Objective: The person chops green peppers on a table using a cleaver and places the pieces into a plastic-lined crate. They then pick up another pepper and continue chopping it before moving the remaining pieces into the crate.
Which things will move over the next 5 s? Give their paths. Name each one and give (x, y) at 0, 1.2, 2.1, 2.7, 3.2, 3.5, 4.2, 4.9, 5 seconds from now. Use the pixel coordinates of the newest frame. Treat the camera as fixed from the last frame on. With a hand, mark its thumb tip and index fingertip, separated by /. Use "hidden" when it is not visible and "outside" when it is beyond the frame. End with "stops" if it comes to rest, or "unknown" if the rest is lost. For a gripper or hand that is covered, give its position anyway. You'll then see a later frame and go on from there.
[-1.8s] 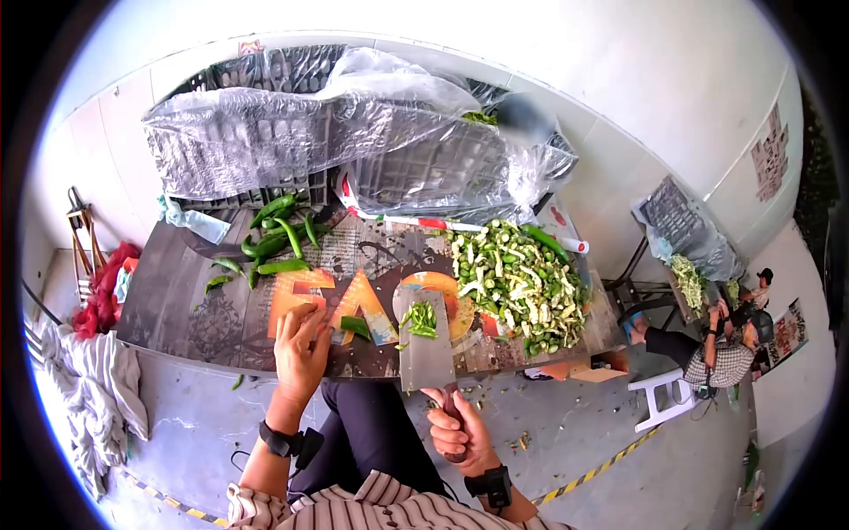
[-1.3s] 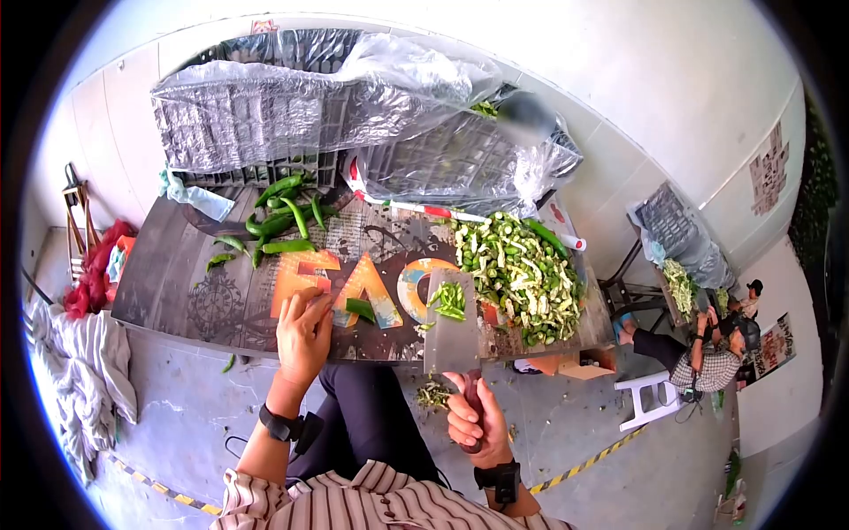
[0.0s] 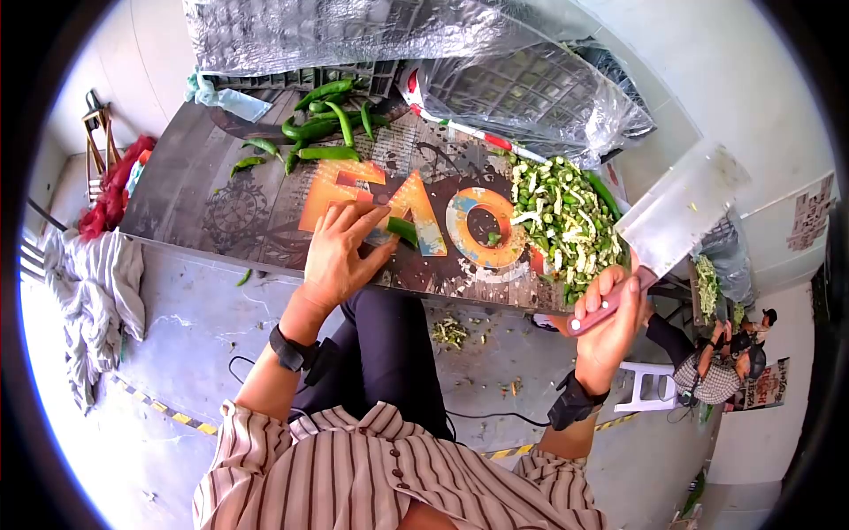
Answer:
cleaver with a red-brown handle: (674, 216) (555, 205) (420, 216) (416, 209) (419, 210) (427, 227) (422, 223) (435, 205) (434, 207)
green pepper piece: (402, 231) (420, 251) stops
left hand: (383, 245)/(382, 209) (407, 261)/(413, 245) (407, 257)/(409, 249) stops
right hand: (639, 276)/(613, 282) (533, 262)/(525, 281) (448, 258)/(463, 264) (442, 251)/(460, 258) (442, 255)/(458, 267) (453, 272)/(470, 285) (444, 269)/(458, 276) (446, 246)/(454, 256) (447, 247)/(458, 260)

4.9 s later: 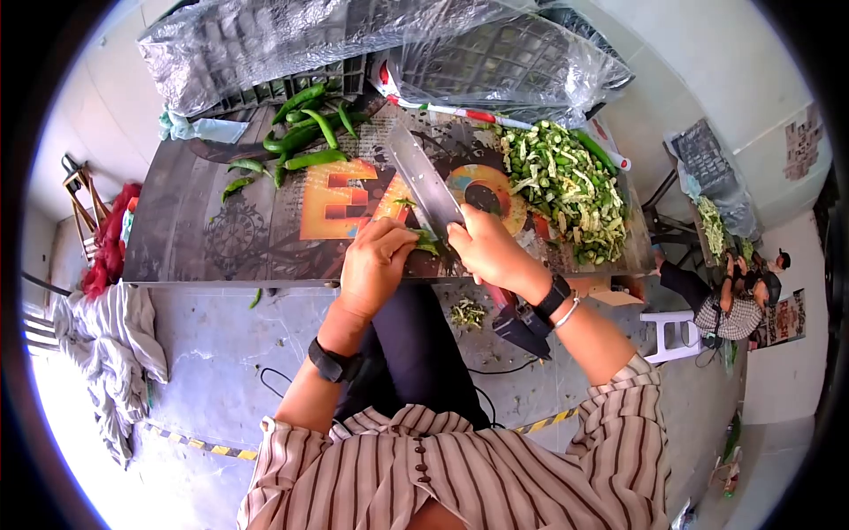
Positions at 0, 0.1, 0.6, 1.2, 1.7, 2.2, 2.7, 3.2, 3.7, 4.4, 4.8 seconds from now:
cleaver with a red-brown handle: (430, 188) (429, 190) (426, 194) (422, 201) (403, 185) (441, 186) (419, 210) (421, 209) (412, 200) (423, 201) (410, 210)
right hand: (448, 227)/(458, 235) (449, 228)/(463, 239) (451, 238)/(466, 248) (440, 245)/(461, 253) (424, 224)/(443, 234) (461, 232)/(474, 242) (453, 251)/(471, 261) (456, 249)/(476, 254) (439, 246)/(457, 257) (454, 247)/(470, 256) (446, 248)/(463, 256)

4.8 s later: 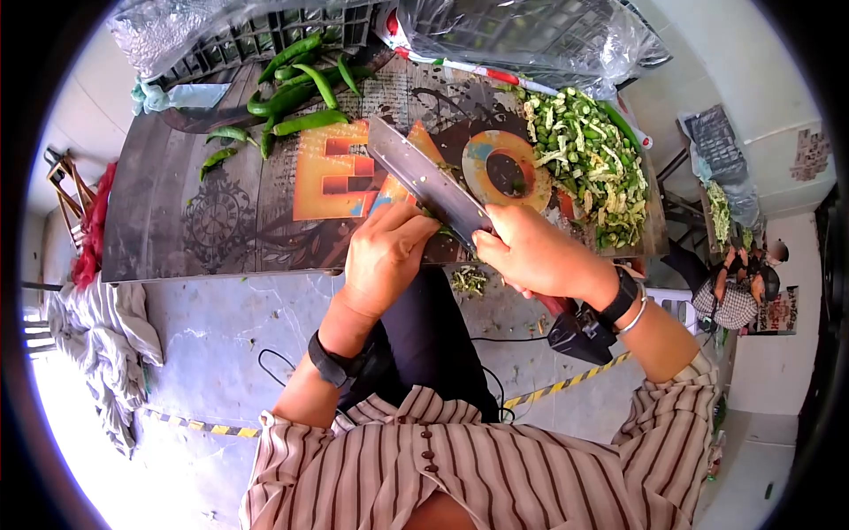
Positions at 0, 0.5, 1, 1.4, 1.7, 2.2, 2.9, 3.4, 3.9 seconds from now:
cleaver with a red-brown handle: (431, 188) (418, 180) (414, 175) (430, 165) (417, 145) (424, 176) (397, 177) (397, 179) (399, 157)
left hand: (428, 231)/(432, 226) (427, 230)/(432, 224) (413, 227)/(416, 218) stops
right hand: (476, 236)/(493, 246) (458, 231)/(477, 243) (449, 224)/(458, 230) (452, 212)/(460, 220) (446, 197)/(450, 206) (460, 229)/(471, 236) (440, 226)/(448, 235) (439, 226)/(447, 230) (433, 203)/(442, 213)

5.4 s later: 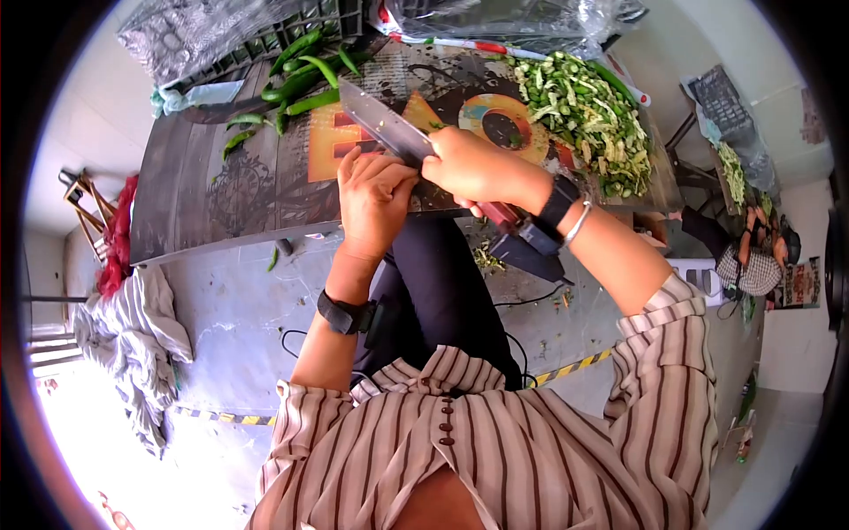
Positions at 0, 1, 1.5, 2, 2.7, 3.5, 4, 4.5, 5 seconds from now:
cleaver with a red-brown handle: (391, 130) (396, 108) (430, 123) (416, 124) (409, 132) (441, 104) (531, 181) (532, 180) (545, 201)
green pepper piece: hidden hidden (409, 176) (413, 179) (430, 170) (448, 160) stops
left hand: (413, 176)/(412, 173) (408, 178)/(408, 175) (409, 179)/(412, 169) (403, 177)/(407, 169) (405, 180)/(407, 177) (405, 179)/(405, 172) (414, 182)/(417, 145) (423, 165)/(425, 130) (397, 187)/(396, 141)
right hand: (429, 166)/(439, 176) (424, 149)/(432, 159) (456, 169)/(464, 176) (445, 172)/(462, 183) (437, 174)/(454, 182) (459, 142)/(462, 152) (545, 218)/(542, 227) (538, 230)/(540, 243) (558, 245)/(563, 263)

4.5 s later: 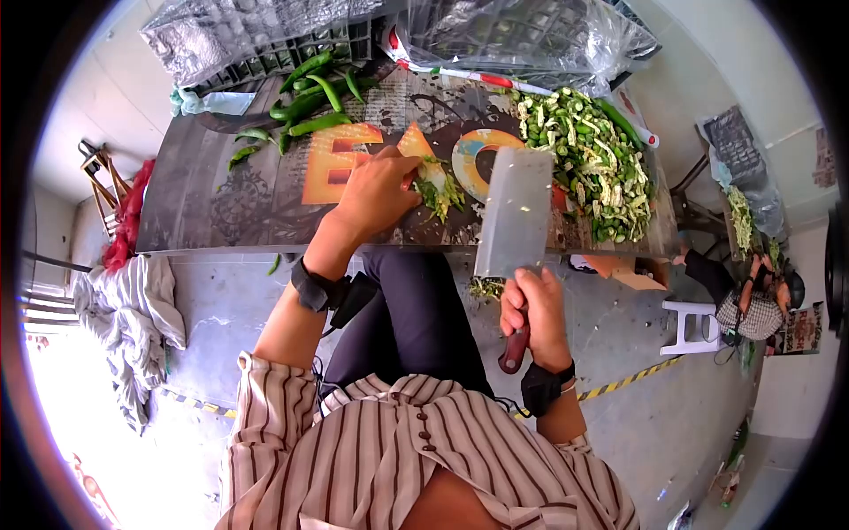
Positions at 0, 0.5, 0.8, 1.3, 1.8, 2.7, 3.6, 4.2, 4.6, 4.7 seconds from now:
cleaver with a red-brown handle: (515, 223) (526, 245) (502, 260) (461, 235) (456, 230) (603, 75) (430, 190) (555, 178) (504, 199) (529, 195)
green pepper piece: (439, 191) (439, 191) (439, 191) (444, 190) (450, 197) (593, 51) hidden hidden hidden hidden
left hand: (411, 198)/(417, 163) (381, 219)/(385, 173) (394, 218)/(393, 182) (426, 197)/(439, 167) (410, 188)/(412, 153) (356, 189)/(357, 169) (352, 188)/(352, 166) (355, 188)/(358, 169) stops
right hand: (515, 273)/(515, 286) (533, 290)/(536, 308) (514, 302)/(515, 317) (475, 274)/(470, 280) (472, 271)/(473, 281) (640, 133)/(649, 182) (448, 231)/(457, 238) (558, 217)/(560, 222) (521, 237)/(525, 246) (541, 231)/(542, 238)

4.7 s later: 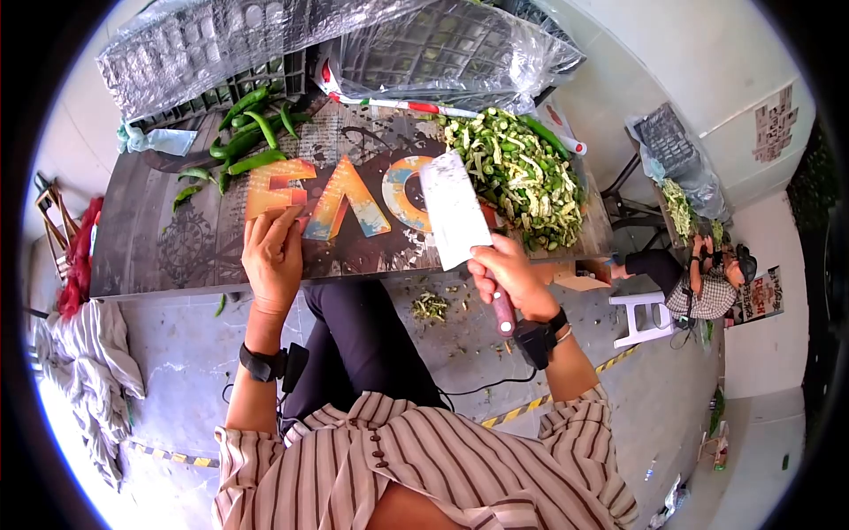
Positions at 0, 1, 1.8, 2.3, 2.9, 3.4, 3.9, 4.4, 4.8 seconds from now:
cleaver with a red-brown handle: (458, 216) (424, 205) (445, 182) (398, 233) (451, 233) (469, 254) (515, 349) (496, 249) (482, 312)
left hand: (293, 225)/(298, 206) (287, 224)/(290, 198) (285, 224)/(283, 195) (286, 222)/(287, 196) (291, 221)/(288, 200) (296, 224)/(299, 206) stops
right hand: (472, 249)/(474, 255) (444, 243)/(448, 252) (458, 208)/(459, 212) (423, 270)/(429, 282) (472, 268)/(475, 276) (474, 312)/(499, 270) (511, 383)/(514, 378) (499, 286)/(494, 302) (486, 336)/(484, 347)

